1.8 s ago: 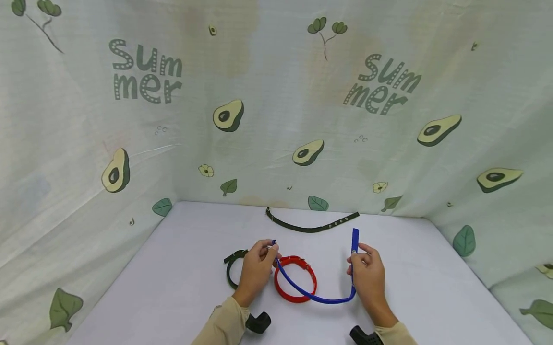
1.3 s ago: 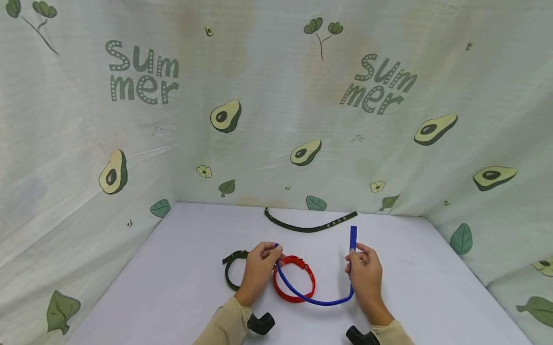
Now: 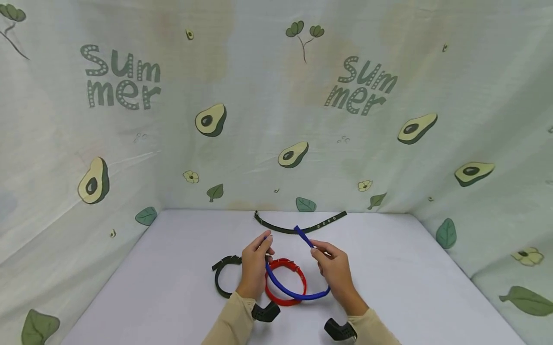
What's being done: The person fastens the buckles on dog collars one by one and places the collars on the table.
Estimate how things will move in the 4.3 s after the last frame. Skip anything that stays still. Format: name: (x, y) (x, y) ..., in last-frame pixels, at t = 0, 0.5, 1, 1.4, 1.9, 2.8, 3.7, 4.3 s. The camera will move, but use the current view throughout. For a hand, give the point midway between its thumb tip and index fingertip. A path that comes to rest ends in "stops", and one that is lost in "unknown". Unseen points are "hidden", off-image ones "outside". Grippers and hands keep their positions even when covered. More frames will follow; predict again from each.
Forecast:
blue dog collar: (302, 297) (298, 301) (296, 304) (295, 305) (297, 306) (299, 313) (299, 314) (303, 308)
left hand: (271, 235) (272, 235) (278, 239) (281, 242) (281, 241) (297, 250) stops
right hand: (312, 249) (299, 258) (297, 259) (298, 259) (299, 258) (300, 254) (299, 258) (300, 261)

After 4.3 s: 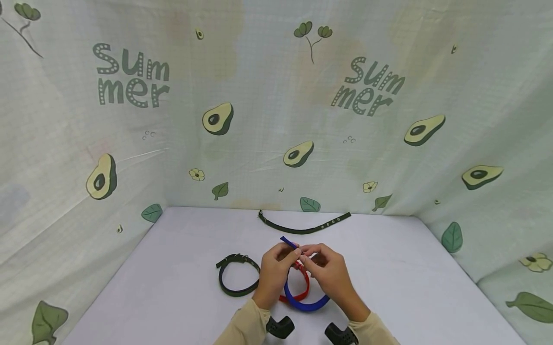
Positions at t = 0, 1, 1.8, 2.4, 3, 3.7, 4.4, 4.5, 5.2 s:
blue dog collar: (307, 308) (308, 301) (301, 293) (301, 295) (300, 294) (294, 291) stops
left hand: (302, 251) (297, 244) (308, 254) (311, 258) (310, 255) (306, 252) stops
right hand: (304, 261) (308, 257) (321, 243) (336, 232) (323, 240) (320, 247) (320, 251) (319, 254) (312, 256)

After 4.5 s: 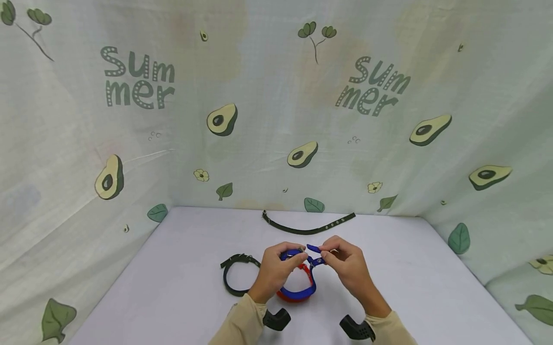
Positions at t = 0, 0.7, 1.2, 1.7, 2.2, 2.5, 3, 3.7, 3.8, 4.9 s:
blue dog collar: (296, 294) (294, 291) (296, 292) (301, 292) (309, 295) (309, 295) (310, 293) (314, 291) stops
left hand: (309, 255) (309, 253) (305, 251) (304, 251) (295, 242) (292, 241) (303, 244) (315, 250) stops
right hand: (323, 255) (315, 256) (310, 253) (310, 256) (310, 257) (311, 256) (317, 253) (321, 248) stops

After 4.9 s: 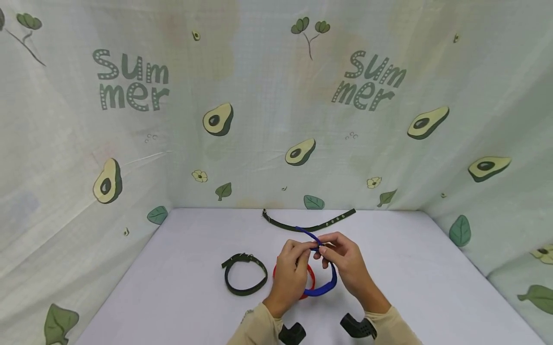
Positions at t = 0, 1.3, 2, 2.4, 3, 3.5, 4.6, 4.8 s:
blue dog collar: (316, 291) (309, 296) (311, 304) (308, 300) (306, 300) (306, 301) (306, 294) (308, 295)
right hand: (321, 248) (321, 250) (318, 248) (325, 245) (326, 251) (327, 256) (311, 252) (311, 250)

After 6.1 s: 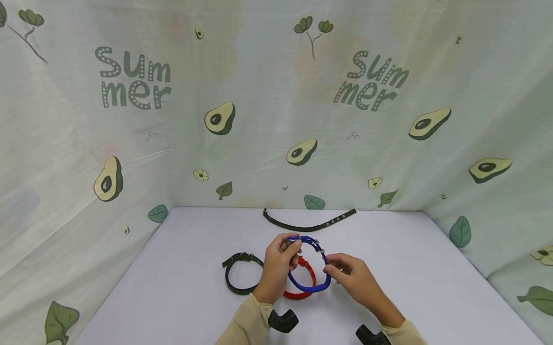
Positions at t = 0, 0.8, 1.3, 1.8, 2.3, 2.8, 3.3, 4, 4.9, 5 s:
blue dog collar: (310, 289) (329, 287) (337, 287) (342, 288) (345, 292) (344, 296) stops
left hand: (302, 241) (312, 259) (319, 263) (331, 275) (334, 282) (334, 284) (313, 262) (282, 239) (276, 228) (277, 228)
right hand: (326, 267) (346, 260) (352, 261) (358, 265) (358, 268) (357, 272) (357, 264) (344, 244) (336, 226) (334, 225)

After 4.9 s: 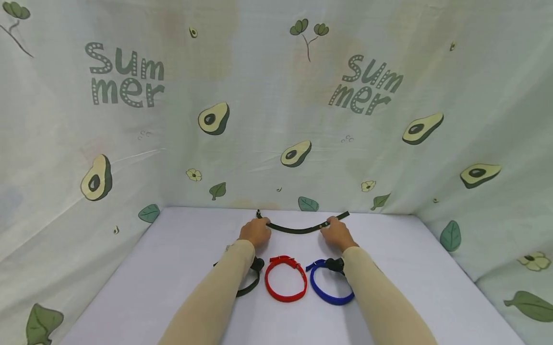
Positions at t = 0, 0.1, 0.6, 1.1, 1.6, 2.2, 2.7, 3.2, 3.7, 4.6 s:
dark green dog collar: (300, 231) (299, 231) (299, 231) (301, 232) (301, 230) (300, 229) (299, 241) (303, 259) (309, 273) (312, 295)
left hand: (269, 229) (270, 229) (271, 229) (271, 229) (270, 229) (268, 219) (266, 228) (271, 237) (276, 236) (279, 242)
right hand: (329, 227) (328, 227) (325, 226) (325, 232) (327, 234) (325, 232) (325, 239) (330, 245) (337, 244) (336, 251)

